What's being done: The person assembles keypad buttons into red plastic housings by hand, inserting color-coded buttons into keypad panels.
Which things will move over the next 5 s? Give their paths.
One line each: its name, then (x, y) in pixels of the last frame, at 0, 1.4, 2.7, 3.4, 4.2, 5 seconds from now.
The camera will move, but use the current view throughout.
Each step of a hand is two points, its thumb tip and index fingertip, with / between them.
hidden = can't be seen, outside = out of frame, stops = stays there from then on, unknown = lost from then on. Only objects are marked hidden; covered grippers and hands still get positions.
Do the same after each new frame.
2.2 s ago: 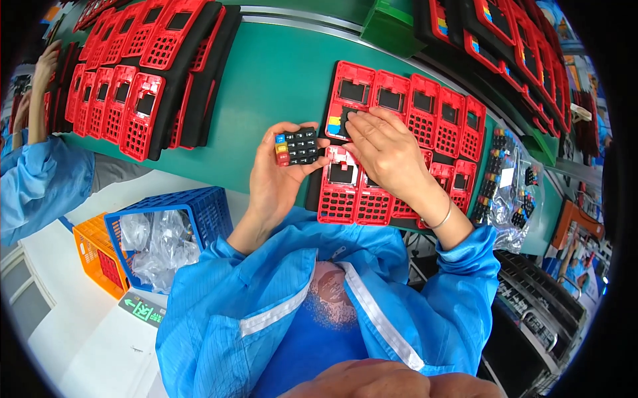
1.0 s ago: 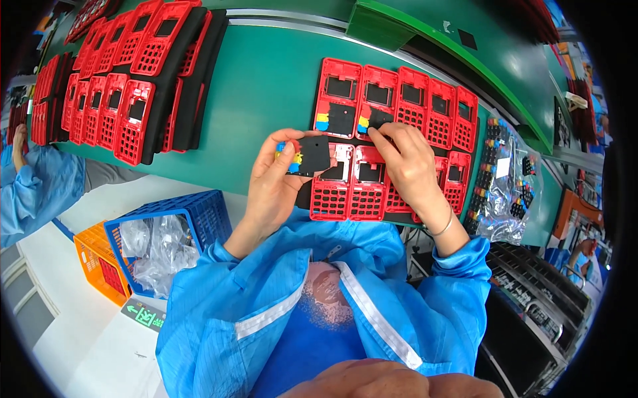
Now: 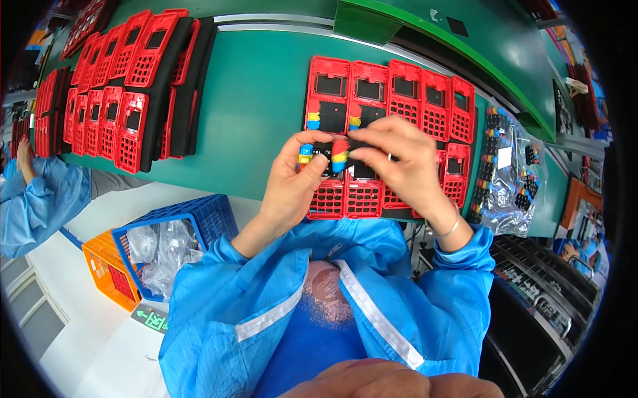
black rubber keypad with colored keys: (349, 154) (405, 117) stops
stack of black rubber keypads: (317, 157) (333, 158) (373, 168) (380, 170) (463, 129) hidden
left hand: (319, 151)/(324, 134) (312, 137)/(338, 131) (359, 155)/(368, 129) (365, 155)/(380, 129) (428, 152)/(441, 118) (454, 155)/(466, 122)
right hand: (361, 153)/(358, 129) (414, 117)/(413, 109) (441, 138)/(438, 127) (434, 146)/(431, 128) (462, 123)/(460, 112) (530, 161)/(532, 150)

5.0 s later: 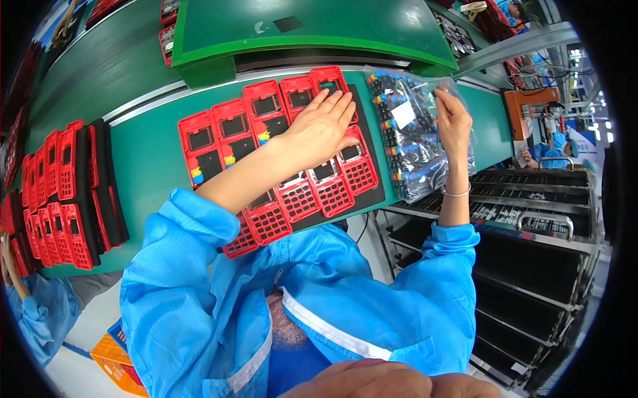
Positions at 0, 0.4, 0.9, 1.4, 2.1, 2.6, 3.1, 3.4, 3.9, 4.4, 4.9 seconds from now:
stack of black rubber keypads: hidden hidden hidden hidden (346, 146) (247, 191) (207, 218) (191, 238) (198, 242) (204, 244) (243, 274)
black rubber keypad with colored keys: hidden hidden hidden hidden hidden hidden (224, 235) (235, 234) (240, 239) (241, 237) (236, 241)
left hand: (349, 139)/(347, 103) (373, 150)/(367, 110) (363, 134)/(354, 99) (364, 134)/(355, 95) (338, 161)/(323, 112) (249, 198)/(238, 164) (184, 214)/(191, 202) (170, 238)/(178, 226) (178, 241)/(186, 229) (185, 243)/(190, 231) (254, 269)/(243, 259)
right hand: (437, 101)/(434, 89) (455, 105)/(453, 92) (435, 89)/(442, 79) (426, 94)/(440, 81) (357, 160)/(346, 126) (270, 197)/(259, 166) (236, 235)/(221, 228) (253, 238)/(234, 231) (261, 252)/(239, 237) (256, 255)/(238, 238) (282, 218)/(274, 206)

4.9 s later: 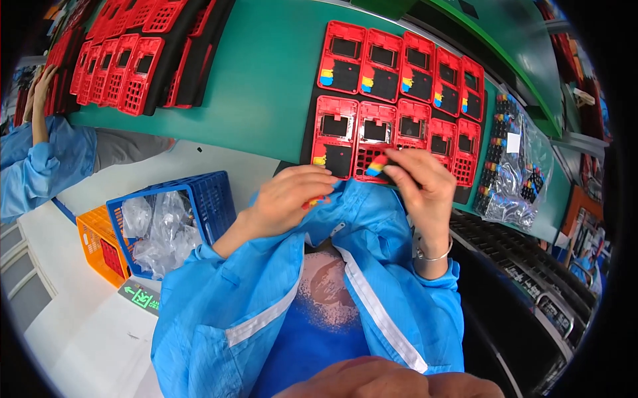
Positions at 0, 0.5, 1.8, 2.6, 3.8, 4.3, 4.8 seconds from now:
stack of black rubber keypads: (315, 199) (318, 165) (331, 163) (385, 177) hidden hidden hidden
left hand: (328, 201)/(327, 184) (300, 152)/(320, 132) (331, 166)/(335, 132) (377, 176)/(377, 129) (421, 194)/(440, 169) (422, 191)/(440, 164) (423, 186)/(439, 168)
right hand: (389, 164)/(390, 148) (377, 176)/(372, 159) (413, 184)/(410, 164) (385, 188)/(392, 163) (483, 178)/(488, 162) (532, 176)/(536, 171) (532, 169)/(533, 167)

